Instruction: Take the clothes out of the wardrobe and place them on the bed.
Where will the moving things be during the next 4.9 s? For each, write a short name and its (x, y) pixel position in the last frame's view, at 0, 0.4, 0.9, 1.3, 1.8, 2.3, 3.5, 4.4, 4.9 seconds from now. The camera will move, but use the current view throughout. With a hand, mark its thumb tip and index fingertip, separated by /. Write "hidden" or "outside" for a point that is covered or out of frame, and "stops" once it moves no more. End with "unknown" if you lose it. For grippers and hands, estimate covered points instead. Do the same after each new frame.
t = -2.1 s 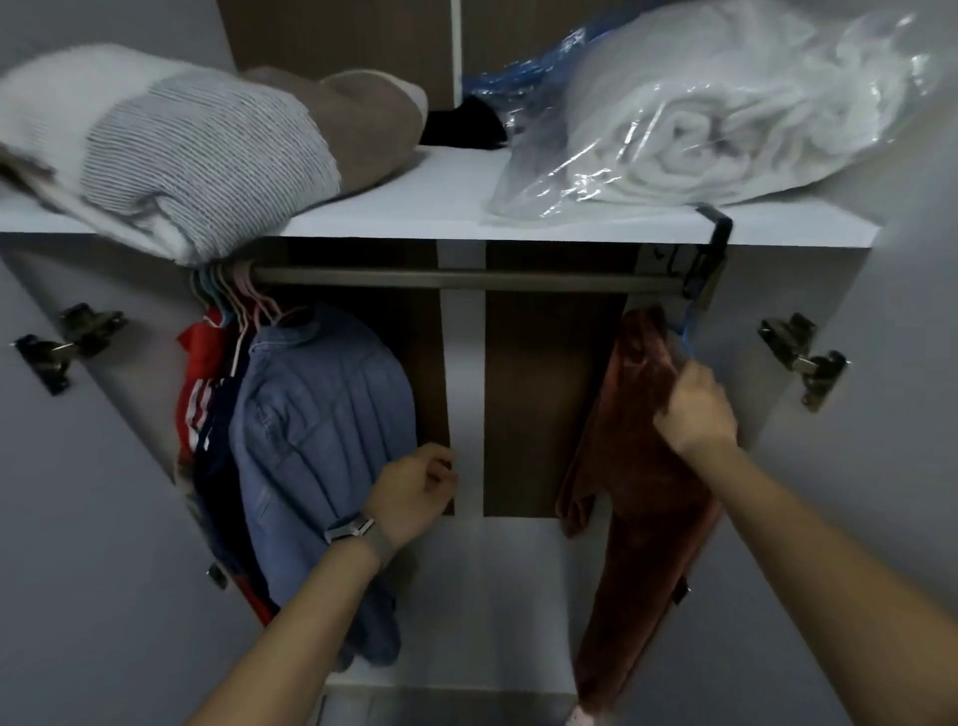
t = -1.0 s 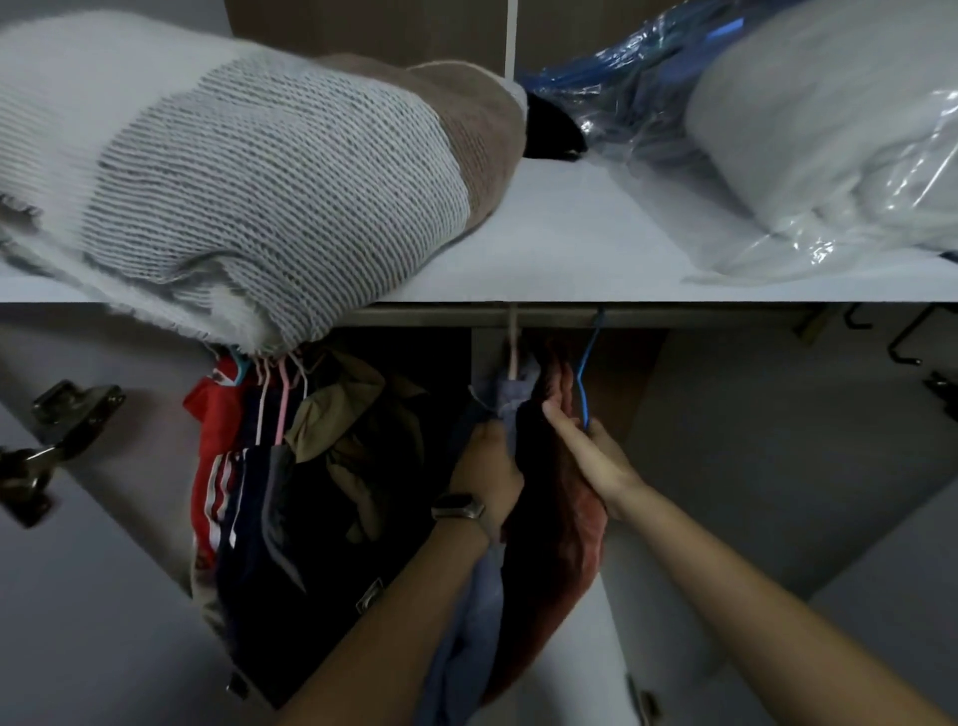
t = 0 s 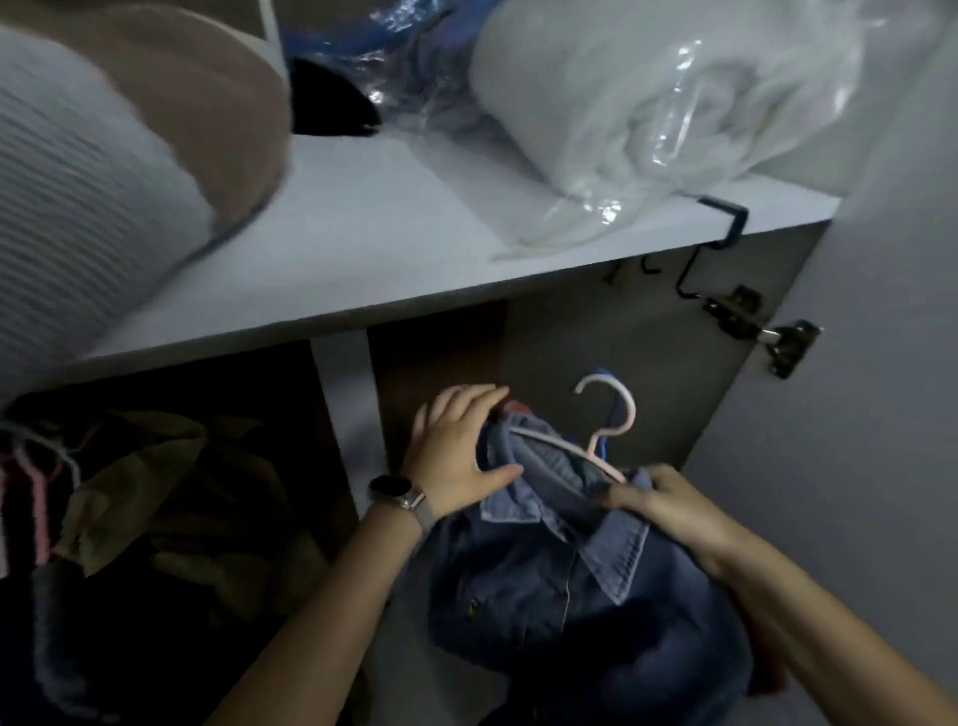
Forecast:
rust-brown fleece pants on blue hanger: (760, 659) (683, 590) outside hidden hidden hidden hidden hidden hidden
blue denim shirt on pink hanger: (591, 629) outside hidden hidden hidden hidden hidden hidden hidden
navy and white zip jacket: (51, 709) (51, 709) (51, 709) (51, 709) (51, 709) (51, 709) (51, 709) (51, 709) (185, 688)
red and grey zip jacket: outside outside outside outside outside outside outside outside (33, 578)
khaki and black jacket: (180, 554) (180, 554) (180, 554) (180, 554) (180, 554) (180, 554) (180, 554) (180, 554) (316, 620)
left hand: (521, 462)/(507, 389) (796, 684)/(827, 675) unknown
right hand: (592, 499)/(614, 519) outside unknown

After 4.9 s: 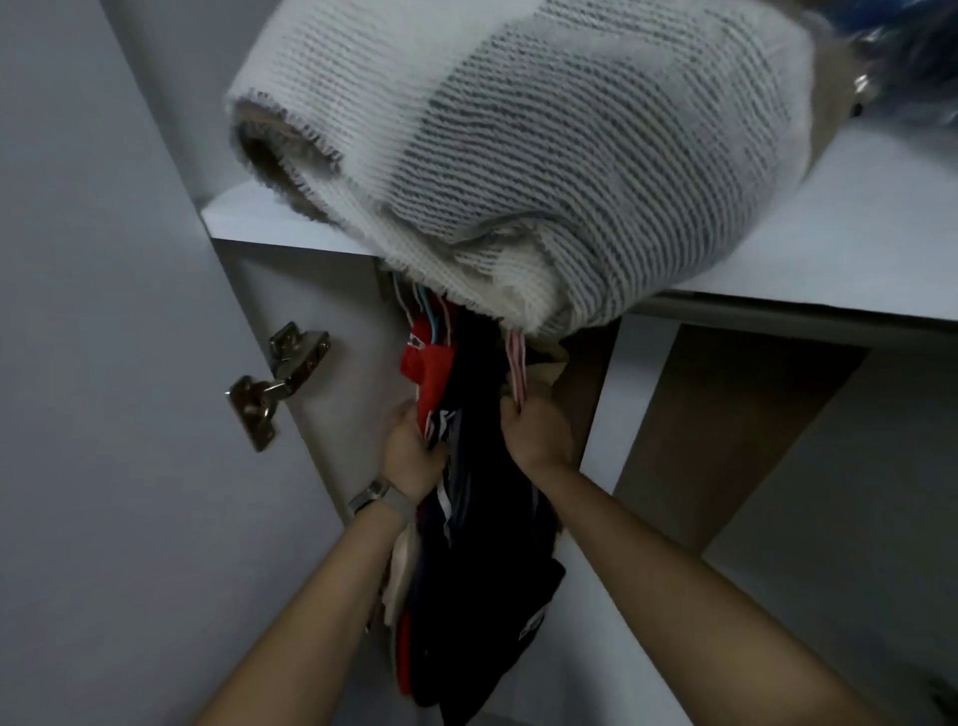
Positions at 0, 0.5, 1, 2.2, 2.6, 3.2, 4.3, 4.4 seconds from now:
navy and white zip jacket: (457, 539) (655, 585) (663, 564) (643, 548) outside hidden hidden hidden
red and grey zip jacket: (427, 412) (644, 440) (621, 493) (585, 490) outside stops
pink short-sleeved top: (398, 576) (535, 505) (560, 413) (536, 502) stops
khaki and black jacket: (531, 554) (760, 608) (792, 639) (706, 598) stops
left hand: (435, 443)/(436, 415) (659, 487)/(650, 426) (592, 450)/(583, 440) (566, 500)/(552, 469) (773, 611)/(756, 539) unknown
right hand: (511, 391)/(516, 401) (737, 440)/(751, 458) (767, 472)/(776, 443) (710, 378)/(680, 394) (896, 686)/outside unknown

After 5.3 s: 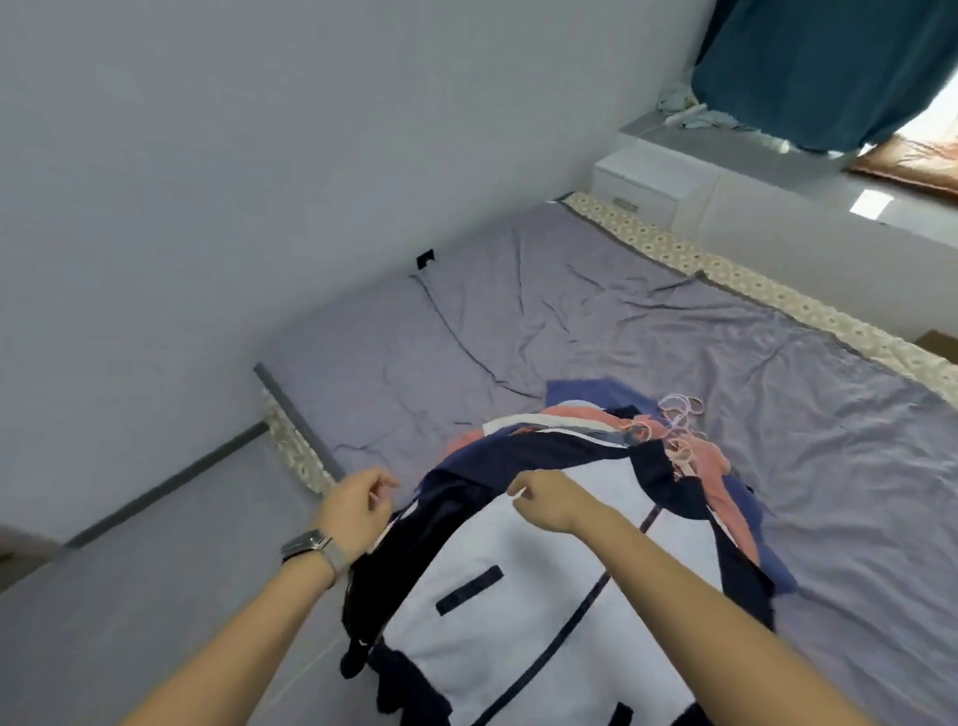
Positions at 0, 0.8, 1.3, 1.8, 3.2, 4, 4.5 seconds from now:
red and grey zip jacket: hidden hidden hidden hidden hidden outside (471, 715)
grey garment on pink hanger: hidden hidden hidden hidden hidden outside (727, 644)

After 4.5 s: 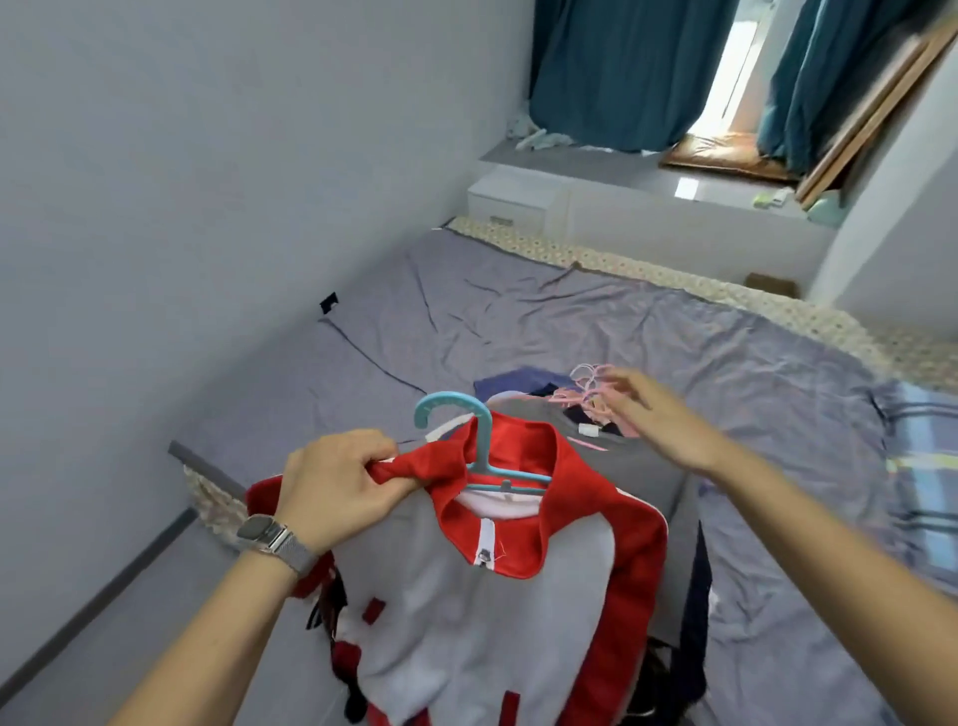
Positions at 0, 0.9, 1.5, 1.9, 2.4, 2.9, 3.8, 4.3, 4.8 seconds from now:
red and grey zip jacket: (486, 614) (480, 416) stops
grey garment on pink hanger: (651, 494) (477, 504) (477, 504) (477, 504) (477, 504) (477, 504) (477, 504) (477, 504) hidden
left hand: (421, 470)/(374, 475) (87, 718)/(94, 709) unknown
right hand: (595, 396)/(597, 379) (333, 568)/(325, 581) unknown

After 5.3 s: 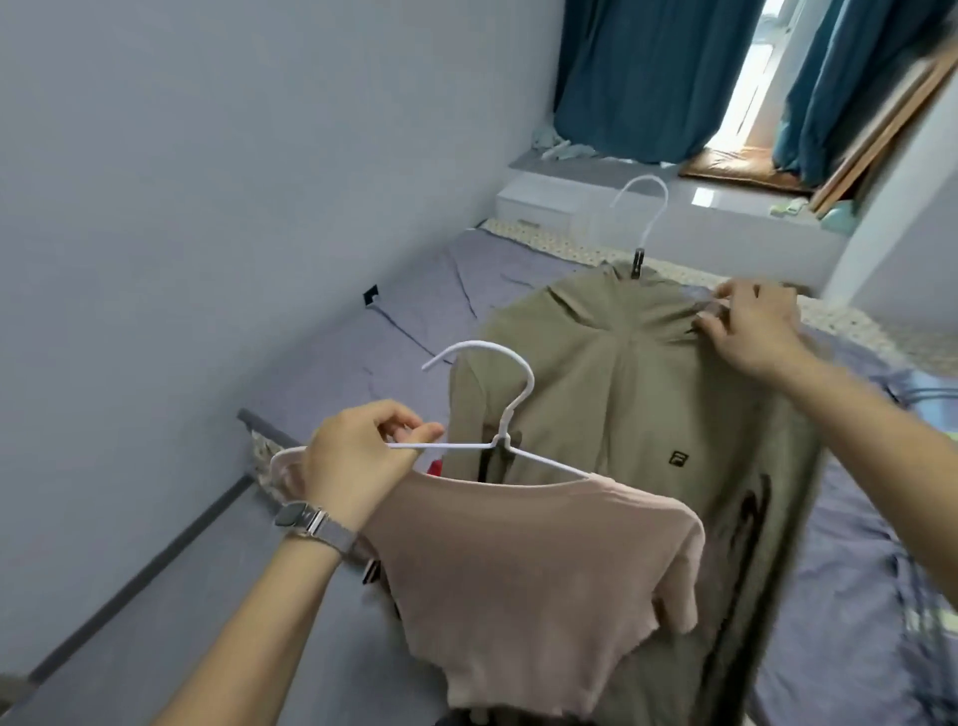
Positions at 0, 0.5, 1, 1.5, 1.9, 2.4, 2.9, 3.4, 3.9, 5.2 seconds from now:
pink short-sleeved top: (524, 584) (579, 499) (466, 657) stops
olive hooded jacket: (659, 434) (575, 400) stops
khaki and black jacket: hidden hidden hidden hidden hidden hidden hidden hidden outside (609, 521)
left hand: (440, 428)/(421, 440) (563, 334)/(538, 314) (440, 459)/(444, 455) outside unknown
right hand: (698, 313)/(718, 313) (688, 374)/(694, 394) (559, 438)/(545, 427) outside unknown

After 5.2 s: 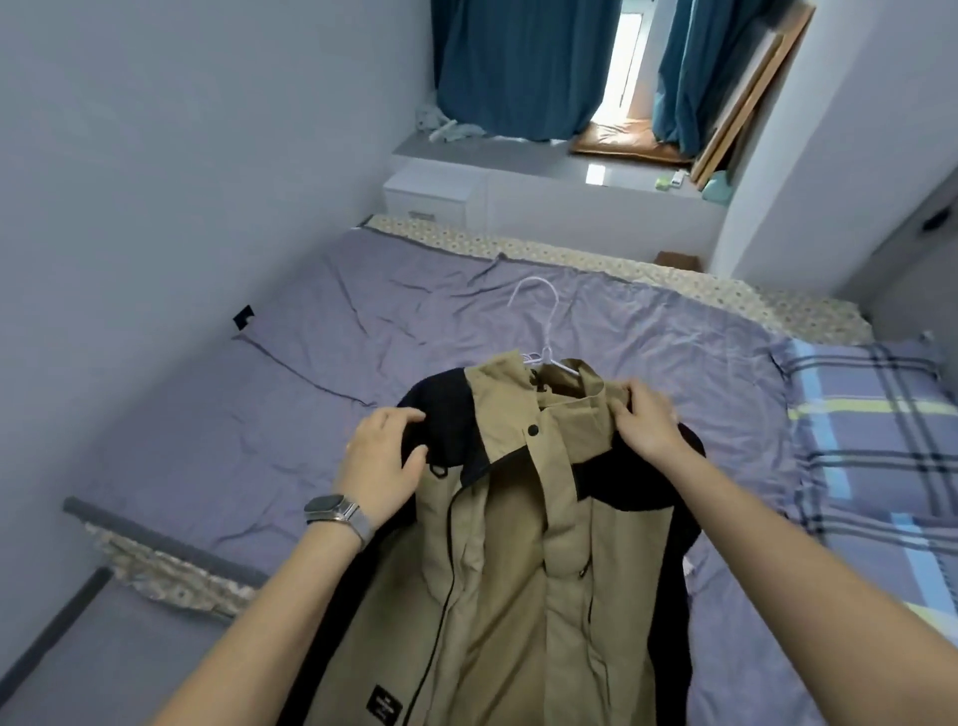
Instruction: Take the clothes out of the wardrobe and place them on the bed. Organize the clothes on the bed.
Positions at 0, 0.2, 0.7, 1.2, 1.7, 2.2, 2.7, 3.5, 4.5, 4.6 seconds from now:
khaki and black jacket: (516, 576) (513, 572) (503, 595) (512, 594) (520, 591) (506, 602) (506, 589) (724, 704) (816, 585) (816, 585)
left hand: (420, 450)/(419, 421) (421, 500)/(422, 475) (478, 566)/(490, 554) (493, 512)/(473, 487) (554, 562)/(548, 577) (503, 563)/(482, 540) (474, 550)/(478, 545) (797, 520)/(768, 516) (523, 470)/(528, 461) (491, 463)/(500, 457)
right hand: (612, 399)/(615, 398) (597, 447)/(599, 409) (545, 536)/(568, 523) (544, 547)/(573, 541) (589, 486)/(595, 502) (524, 519)/(513, 514) (575, 444)/(582, 444) outside (643, 498)/(626, 489) (602, 478)/(591, 465)

